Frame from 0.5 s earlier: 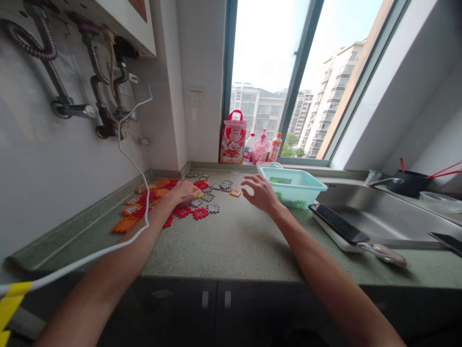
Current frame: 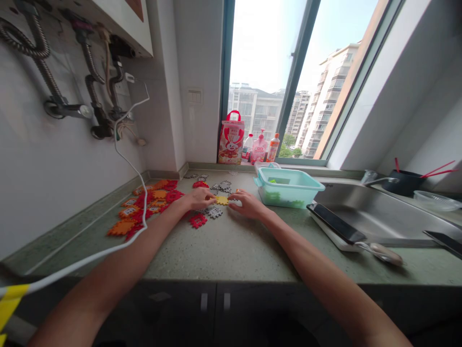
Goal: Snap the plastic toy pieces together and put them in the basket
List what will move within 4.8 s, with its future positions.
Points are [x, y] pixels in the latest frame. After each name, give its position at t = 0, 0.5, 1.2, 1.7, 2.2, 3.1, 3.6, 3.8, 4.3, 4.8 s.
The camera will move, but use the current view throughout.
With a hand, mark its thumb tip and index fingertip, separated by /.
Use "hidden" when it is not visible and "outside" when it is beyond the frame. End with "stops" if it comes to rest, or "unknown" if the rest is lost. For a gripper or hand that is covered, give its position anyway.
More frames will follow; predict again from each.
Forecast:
stack of yellow toy pieces: hidden [232, 206] [223, 205] [222, 205] [238, 204] [231, 205] [231, 205] [233, 205] [237, 193] [234, 192]
yellow toy piece: hidden hidden [200, 185] [200, 185] [208, 201] hidden hidden hidden hidden hidden
left hand: [215, 201]/[215, 202] [212, 203]/[221, 204] [202, 193]/[201, 189] [199, 191]/[199, 189] [204, 201]/[205, 202] [175, 187]/[165, 181] [188, 191]/[181, 185] [200, 197]/[198, 190] [214, 208]/[228, 207] [218, 201]/[219, 201]
right hand: [229, 205]/[227, 201] [234, 211]/[230, 202] [224, 211]/[224, 207] [223, 208]/[221, 203] [238, 209]/[236, 202] [229, 210]/[226, 203] [230, 211]/[227, 203] [231, 210]/[228, 202] [234, 197]/[234, 191] [231, 196]/[232, 190]

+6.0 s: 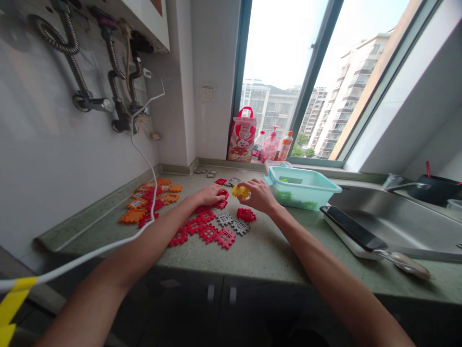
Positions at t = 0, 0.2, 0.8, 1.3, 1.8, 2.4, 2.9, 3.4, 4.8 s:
stack of yellow toy pieces: [241, 193] [288, 160] hidden hidden hidden hidden hidden hidden hidden
stack of grey toy pieces: hidden hidden hidden hidden [230, 223] [230, 217] [233, 219] [232, 216] [241, 201]
left hand: [225, 197]/[227, 194] [218, 192]/[220, 189] [204, 182]/[201, 180] [228, 203]/[221, 206] [209, 227]/[204, 226] [213, 212]/[202, 205] [231, 203]/[226, 201] [206, 184]/[202, 184] [124, 249]/[130, 222]
right hand: [242, 196]/[240, 186] [281, 167]/[288, 156] [263, 183]/[262, 180] [229, 213]/[229, 211] [231, 220]/[229, 213] [231, 227]/[228, 213] [238, 210]/[239, 202] [231, 227]/[224, 212] [237, 208]/[235, 201]

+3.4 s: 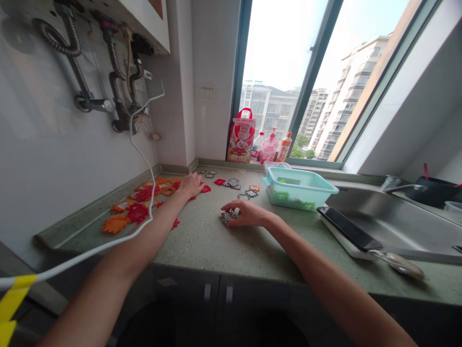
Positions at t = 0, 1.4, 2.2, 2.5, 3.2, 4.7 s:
stack of grey toy pieces: [230, 216] [239, 202] [234, 202] [247, 190] [244, 190] [241, 205]
left hand: [205, 183]/[201, 184] [123, 246]/[129, 220] [205, 210]/[204, 194] [233, 192]/[233, 180] [229, 206]/[233, 194] [229, 216]/[232, 200]
right hand: [228, 226]/[222, 211] [235, 208]/[234, 201] [231, 206]/[229, 199] [244, 192]/[245, 185] [243, 194]/[238, 185] [237, 208]/[236, 201]

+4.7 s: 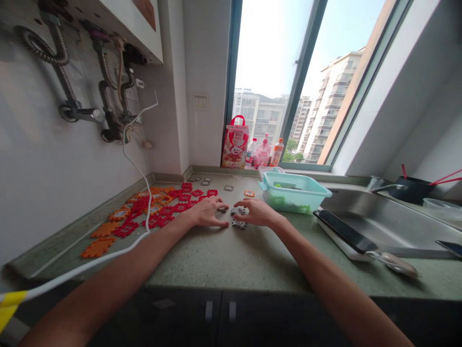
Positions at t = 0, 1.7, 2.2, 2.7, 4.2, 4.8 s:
stack of grey toy pieces: [239, 212] [230, 212] [239, 196] [247, 188] [234, 209] [238, 207]
left hand: [228, 224]/[230, 207] [212, 171]/[209, 172] [238, 184]/[228, 180] unknown
right hand: [235, 215]/[234, 208] [228, 220]/[224, 211] [240, 200]/[238, 194] [246, 192]/[243, 184] [234, 216]/[228, 207] [237, 214]/[234, 205]

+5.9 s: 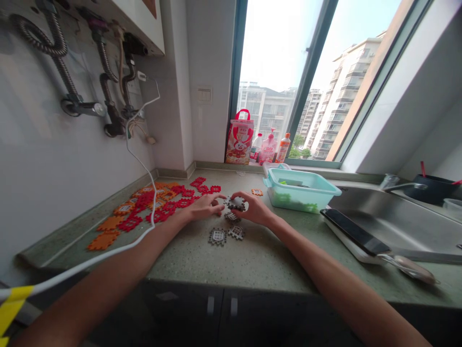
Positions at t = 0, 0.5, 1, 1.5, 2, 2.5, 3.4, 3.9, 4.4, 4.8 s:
stack of grey toy pieces: [238, 203] [239, 211] [245, 205] [301, 168] hidden hidden hidden hidden hidden hidden
dark grey toy piece: [217, 236] [217, 236] [217, 236] [217, 236] [217, 236] [217, 236] [279, 166] hidden hidden hidden
light grey toy piece: [236, 232] [236, 232] [236, 232] [236, 232] [236, 232] [234, 223] [281, 164] hidden hidden hidden
left hand: [223, 209]/[226, 200] [215, 201]/[223, 198] [215, 200]/[222, 199] [217, 200]/[223, 200] [217, 200]/[223, 202] [216, 199]/[222, 202] [218, 197]/[221, 196] [219, 197]/[222, 200] [220, 206]/[220, 210] [217, 206]/[219, 197]
right hand: [234, 210]/[232, 199] [237, 220]/[234, 209] [243, 213]/[239, 205] [294, 169]/[299, 161] [264, 181]/[265, 182] [235, 230]/[230, 219] [276, 173]/[276, 159] [285, 175]/[283, 171] [230, 212]/[224, 210] [236, 204]/[232, 197]

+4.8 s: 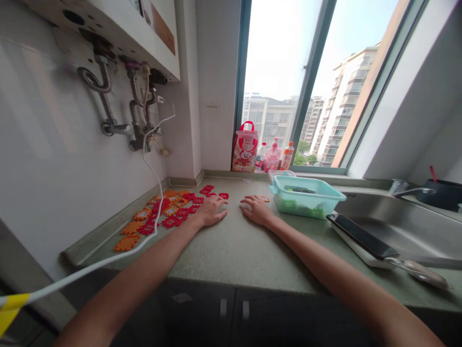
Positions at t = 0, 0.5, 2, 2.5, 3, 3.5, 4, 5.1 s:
orange toy piece: [265, 199] [245, 204] hidden hidden hidden hidden hidden hidden
stack of red toy pieces: hidden hidden hidden [239, 200] [252, 197] [255, 207] [242, 215] [258, 204]
red toy piece: hidden hidden hidden hidden [210, 207] [210, 207] [212, 208] [236, 213]
left hand: [227, 212]/[228, 204] [226, 208]/[221, 197] [227, 205]/[221, 201] [221, 207]/[220, 204] [237, 225]/[245, 220] [240, 221]/[240, 213] [208, 207]/[211, 208] [233, 214]/[235, 215]
right hand: [244, 210]/[241, 203] [247, 209]/[240, 204] [229, 187]/[228, 189] [240, 203]/[241, 203] [254, 201]/[252, 199] [254, 211]/[254, 207] [244, 221]/[242, 217] [257, 211]/[258, 206]

